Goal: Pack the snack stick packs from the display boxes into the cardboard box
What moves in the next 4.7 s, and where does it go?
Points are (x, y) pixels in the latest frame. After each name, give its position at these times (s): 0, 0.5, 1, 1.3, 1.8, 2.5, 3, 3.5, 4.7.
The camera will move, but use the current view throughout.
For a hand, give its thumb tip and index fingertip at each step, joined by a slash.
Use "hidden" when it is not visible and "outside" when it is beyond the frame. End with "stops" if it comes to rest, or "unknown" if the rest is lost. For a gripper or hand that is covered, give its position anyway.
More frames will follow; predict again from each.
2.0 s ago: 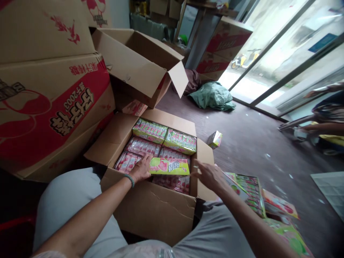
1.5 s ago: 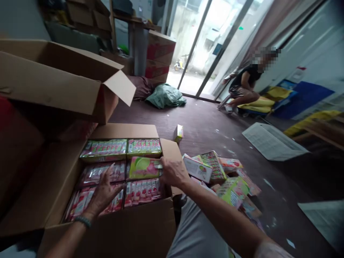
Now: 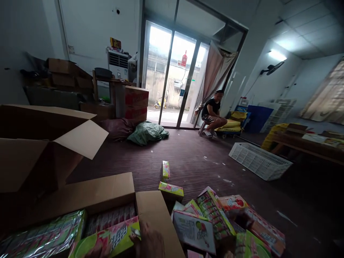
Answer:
green snack display box: (110, 240) outside outside outside outside (201, 206) (185, 188) stops
green snack display box: (43, 237) (43, 237) (43, 237) (43, 237) (43, 237) (40, 244) outside outside outside
small cutter knife: (136, 234) (134, 233) (140, 238) (143, 241) (149, 247) outside outside outside outside
right hand: (136, 240)/(137, 225) (136, 240)/(132, 241) outside outside outside outside outside outside outside

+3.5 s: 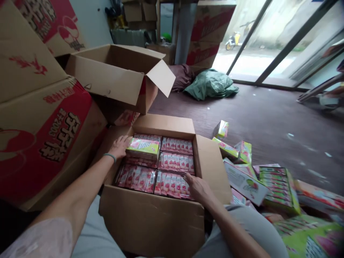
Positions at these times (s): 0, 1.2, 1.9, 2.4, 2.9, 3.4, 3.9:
green snack display box: (143, 148) (166, 174) (168, 175) (173, 174) (171, 173) (192, 145) (251, 150)
small cutter knife: (183, 175) (170, 175) (171, 174) (187, 172) (215, 176) (191, 183) (187, 179)
left hand: (128, 151)/(133, 139) (150, 182)/(151, 170) (153, 181)/(153, 170) (151, 182)/(154, 169) (150, 182)/(153, 168) (185, 154)/(176, 149) (168, 152)/(166, 153)
right hand: (188, 180)/(187, 182) (174, 176)/(174, 176) (174, 176)/(175, 176) (196, 178)/(192, 177) (219, 178)/(218, 180) (193, 191)/(190, 189) (192, 181)/(189, 182)

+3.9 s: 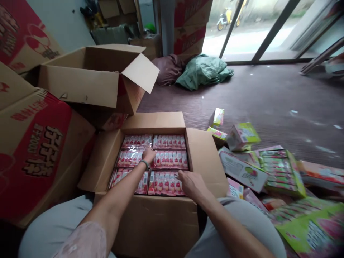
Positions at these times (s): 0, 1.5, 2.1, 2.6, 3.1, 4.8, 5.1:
green snack display box: (243, 135) (237, 145) stops
red-orange snack display box: (169, 159) (170, 159) (172, 169) (167, 180) (167, 176) hidden (250, 178)
red-orange snack display box: (167, 183) (167, 183) (167, 183) hidden hidden hidden (169, 176)
small cutter knife: (177, 176) (179, 169) (192, 156) (182, 168) (174, 179) (181, 156) (183, 160)
left hand: (158, 150)/(157, 151) (164, 156)/(160, 151) (155, 177)/(157, 162) (149, 185)/(146, 171) (149, 188)/(146, 174) unknown
right hand: (181, 177)/(179, 179) (187, 173)/(182, 171) (196, 161)/(192, 159) (147, 187)/(149, 187) (176, 182)/(178, 181) (184, 159)/(182, 160) (188, 165)/(186, 164)

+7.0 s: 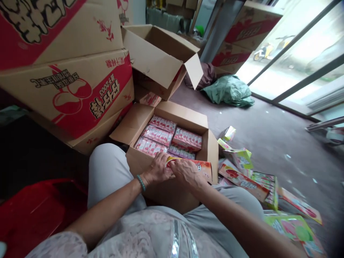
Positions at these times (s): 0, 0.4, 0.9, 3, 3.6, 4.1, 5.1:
red-orange snack display box: (189, 170) (188, 171) (181, 161) (249, 167) stops
red-orange snack display box: (188, 139) (188, 139) (188, 139) (199, 154) (191, 167) (189, 166) hidden
small cutter knife: hidden hidden (233, 169) hidden hidden hidden (212, 155)
left hand: (172, 171)/(173, 160) (176, 174)/(175, 160) (178, 161)/(174, 149) (185, 156)/(188, 142) (174, 170)/(174, 156) (176, 169)/(174, 154) unknown
right hand: (176, 168)/(173, 169) (209, 171)/(205, 172) (239, 175)/(235, 177) unknown

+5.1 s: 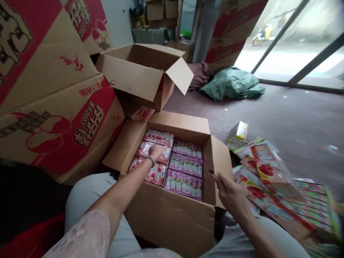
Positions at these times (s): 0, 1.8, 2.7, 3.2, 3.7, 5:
red-orange snack display box: hidden (170, 185) (186, 185) (206, 155) (249, 157) (240, 150)
red-orange snack display box: (159, 138) (159, 138) (159, 138) (159, 138) (160, 139) (190, 150)
small cutter knife: (214, 176) (196, 182) (208, 193) (215, 199) (204, 171) (211, 161)
right hand: (214, 177)/(214, 183) (203, 188)/(201, 191) (213, 199)/(210, 198) (224, 207)/(219, 206) (208, 170)/(208, 177) (213, 161)/(211, 166)

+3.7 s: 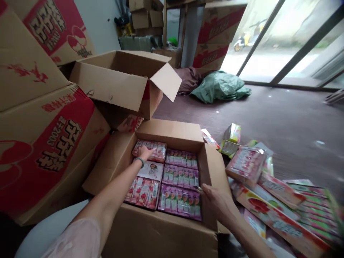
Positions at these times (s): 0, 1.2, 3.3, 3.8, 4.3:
red-orange snack display box: (246, 164) (235, 156) (235, 156) (235, 156) hidden
red-orange snack display box: (150, 150) (182, 162) (171, 181) (272, 175) (250, 171)
small cutter knife: (199, 189) (206, 177) (217, 220) (194, 210) (191, 202)
left hand: (157, 147)/(145, 145) (176, 153)/(168, 153) (164, 194)/(154, 179) (168, 175)/(160, 160) (154, 190)/(151, 179)
right hand: (204, 188)/(205, 196) (208, 177)/(207, 183) (228, 233)/(220, 225) (197, 214)/(196, 215) (194, 211)/(191, 209)

